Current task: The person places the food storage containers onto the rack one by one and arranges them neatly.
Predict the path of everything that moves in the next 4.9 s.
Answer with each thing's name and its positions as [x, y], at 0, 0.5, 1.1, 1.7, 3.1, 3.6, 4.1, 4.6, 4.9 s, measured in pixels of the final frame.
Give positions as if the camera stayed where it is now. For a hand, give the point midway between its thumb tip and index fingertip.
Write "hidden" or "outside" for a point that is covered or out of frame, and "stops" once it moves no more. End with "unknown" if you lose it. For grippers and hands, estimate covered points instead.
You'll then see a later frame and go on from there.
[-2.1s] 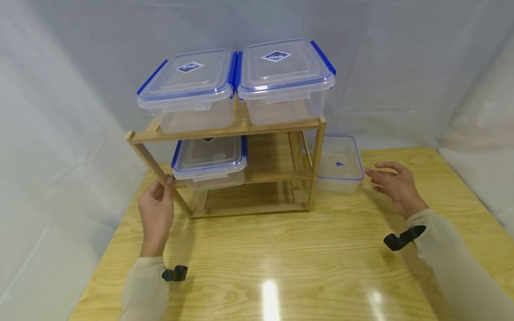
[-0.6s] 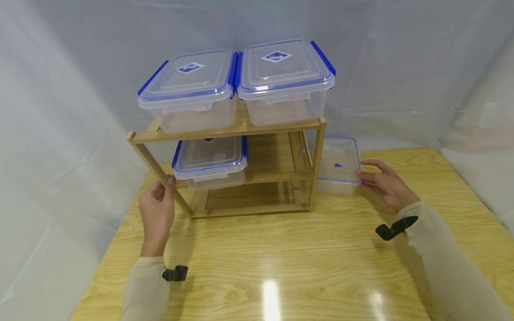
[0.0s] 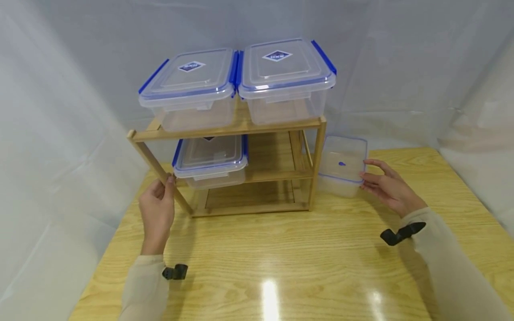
clear food container with thin blue rim and blue vent: [342, 165] [356, 167] [367, 180] [371, 199] [309, 214] [291, 196] [286, 184] [282, 176] [281, 169]
right hand: [353, 168] [370, 174] [388, 193] [397, 215] [343, 220] [322, 205] [314, 195] [308, 182] [303, 177]

